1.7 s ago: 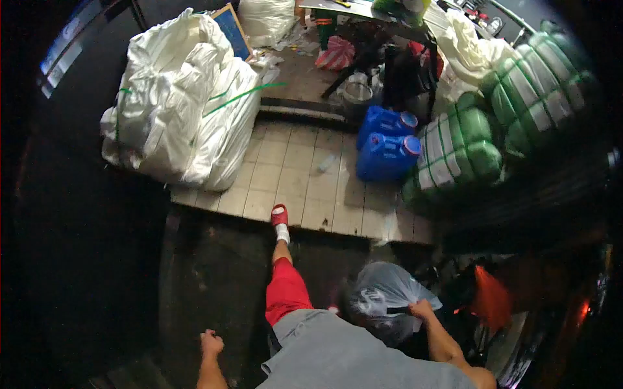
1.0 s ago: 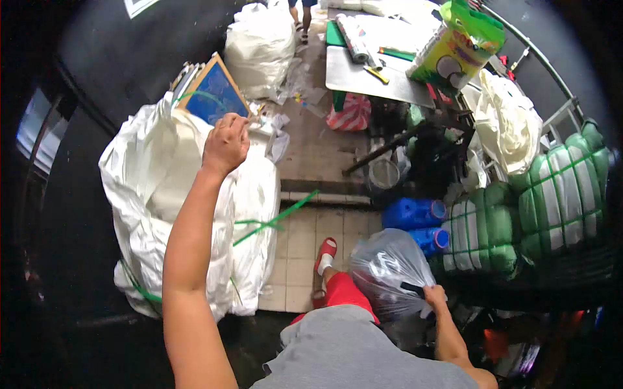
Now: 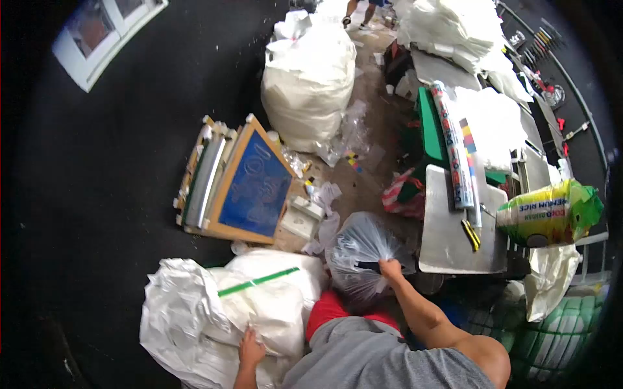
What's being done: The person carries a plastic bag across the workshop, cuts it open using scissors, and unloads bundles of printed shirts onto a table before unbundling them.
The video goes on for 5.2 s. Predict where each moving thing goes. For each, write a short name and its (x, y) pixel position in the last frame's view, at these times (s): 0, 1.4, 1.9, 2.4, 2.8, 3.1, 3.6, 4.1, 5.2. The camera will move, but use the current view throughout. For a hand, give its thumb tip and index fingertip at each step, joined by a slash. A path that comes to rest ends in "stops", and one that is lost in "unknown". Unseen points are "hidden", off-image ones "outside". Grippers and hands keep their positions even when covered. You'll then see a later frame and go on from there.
translucent plastic bag: (366, 256) (391, 101) (392, 56) (396, 36) (388, 34) (381, 34) (378, 12) (374, 14) outside
left hand: (262, 341)/(253, 326) (281, 149)/(280, 156) (380, 58)/(377, 61) (364, 40)/(357, 41) (334, 54)/(330, 58) (329, 46)/(325, 49) (324, 30)/(320, 33) (331, 16)/(328, 17) (313, 7)/(314, 7)
right hand: (380, 258)/(385, 263) (397, 93)/(398, 102) (398, 54)/(398, 62) (392, 33)/(392, 39) (387, 31)/(388, 38) (382, 32)/(384, 37) (383, 11)/(384, 14) (375, 12)/(376, 17) outside

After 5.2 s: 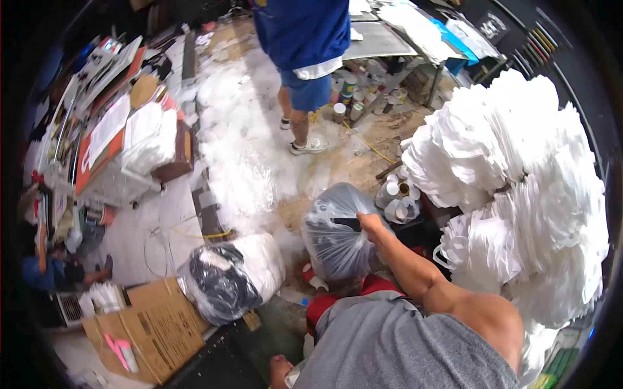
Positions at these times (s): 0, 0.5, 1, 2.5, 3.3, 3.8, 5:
translucent plastic bag: (341, 231) (332, 170) (385, 117) (458, 81) (500, 81) (519, 89) (544, 157)
left hand: (283, 353)/(286, 353) (257, 199)/(259, 200) (383, 91)/(378, 100) (474, 64)/(475, 67) (506, 69)/(507, 71) (529, 80)/(529, 82) (555, 154)/(553, 154)
right hand: (357, 212)/(359, 220) (345, 144)/(341, 153) (384, 99)/(379, 107) (474, 67)/(470, 70) (506, 71)/(502, 71) (529, 83)/(526, 81) (553, 150)/(550, 151)

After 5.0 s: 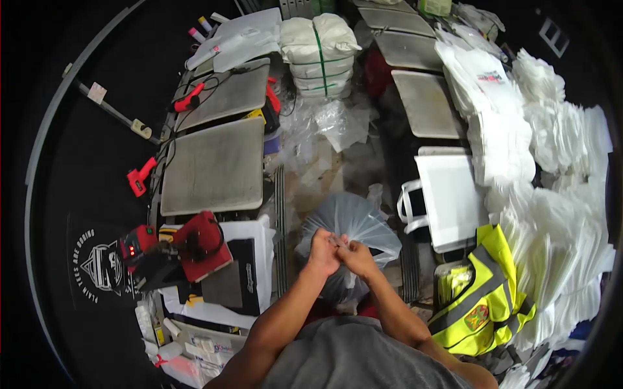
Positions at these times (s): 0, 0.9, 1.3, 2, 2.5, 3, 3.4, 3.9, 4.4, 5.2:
translucent plastic bag: (348, 241) (327, 95) (326, 94) (329, 89) (331, 97) (332, 98) (340, 92) (345, 97) (342, 97) (325, 97)
metal scissors: (382, 30) (382, 30) (382, 30) (382, 30) (382, 30) (382, 30) (382, 30) (381, 31) (328, 77) (310, 123)
left hand: (328, 229)/(336, 233) (310, 83)/(315, 86) (301, 120)/(301, 123) (312, 102)/(310, 100) (316, 111)/(308, 107) (312, 117)/(309, 115) (336, 54)/(336, 53) (379, 32)/(376, 28) (327, 78)/(327, 78) (311, 121)/(309, 126)
right hand: (340, 247)/(342, 249) (323, 90)/(326, 91) (350, 111)/(355, 115) (314, 109)/(317, 111) (315, 113)/(318, 116) (321, 108)/(321, 109) (329, 111)/(329, 112) (333, 120)/(331, 121) (330, 115)/(330, 116) (324, 112)/(324, 114)

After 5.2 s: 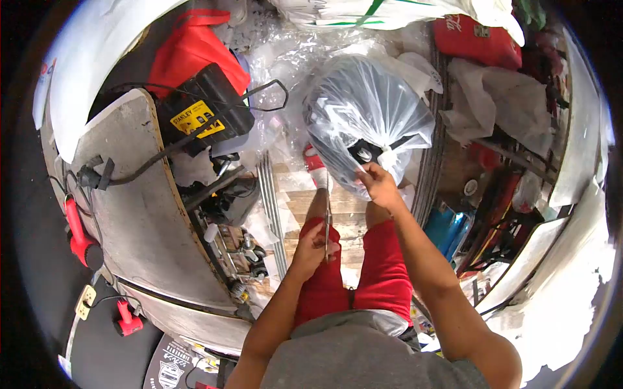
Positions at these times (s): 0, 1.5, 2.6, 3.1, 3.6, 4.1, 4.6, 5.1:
translucent plastic bag: (368, 122) (373, 128) (374, 124) (366, 127) (353, 129) (362, 128) (355, 126) (341, 128)
metal scissors: (327, 222) (375, 121) (401, 154) (369, 132) (379, 169) (427, 163) (400, 71) (410, 44)
left hand: (332, 242)/(324, 221) (356, 150)/(353, 120) (375, 160)/(384, 144) (356, 146)/(365, 124) (360, 194)/(368, 171) (409, 177)/(416, 161) (370, 75)/(374, 54) (374, 55)/(375, 32)
right hand: (360, 172)/(357, 169) (396, 170)/(410, 163) (409, 174)/(411, 173) (435, 183)/(436, 178) (406, 177)/(401, 168) (405, 202)/(404, 197) (420, 174)/(423, 162) (392, 197)/(395, 186)

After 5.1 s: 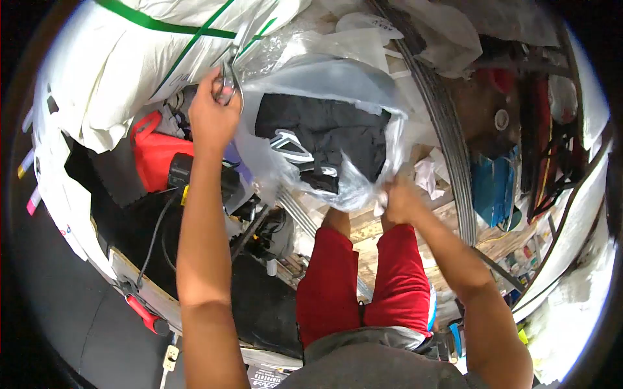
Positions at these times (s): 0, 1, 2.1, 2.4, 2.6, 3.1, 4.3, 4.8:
translucent plastic bag: (323, 134) (317, 147) stops
thin bundle of black printed shirts: (300, 156) (376, 206) (154, 374) outside (98, 380) (102, 383) (133, 367) (76, 263)
right hand: (383, 195)/(385, 179) (385, 212)/(391, 176) unknown

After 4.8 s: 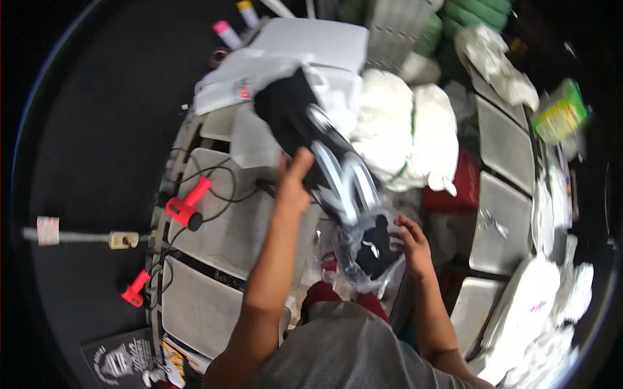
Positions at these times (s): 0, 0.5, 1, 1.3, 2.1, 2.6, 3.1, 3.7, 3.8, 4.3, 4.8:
thin bundle of black printed shirts: (316, 151) (264, 122) stops
thick bundle of black printed shirts: (374, 248) (374, 248) (364, 242) (368, 238) (372, 262) (346, 227) (280, 260) (277, 230) (277, 231) (265, 238) (271, 170)
left hand: (306, 151)/(302, 138) (370, 240)/(371, 238) (360, 224)/(357, 217) (360, 235)/(360, 231) (357, 259)/(354, 246) (313, 260)/(305, 219) (268, 288)/(234, 242) (295, 242)/(272, 227) (292, 243)/(274, 230) (262, 254)/(254, 243) (256, 203)/(260, 193)
right hand: (401, 228)/(400, 217) (391, 271)/(395, 271) (371, 244)/(381, 230) (375, 241)/(381, 231) (388, 286)/(386, 282) (382, 260)/(379, 234) (342, 247)/(334, 221) (309, 208)/(311, 211) (304, 211)/(306, 213) (318, 227)/(314, 227) (406, 219)/(402, 221)

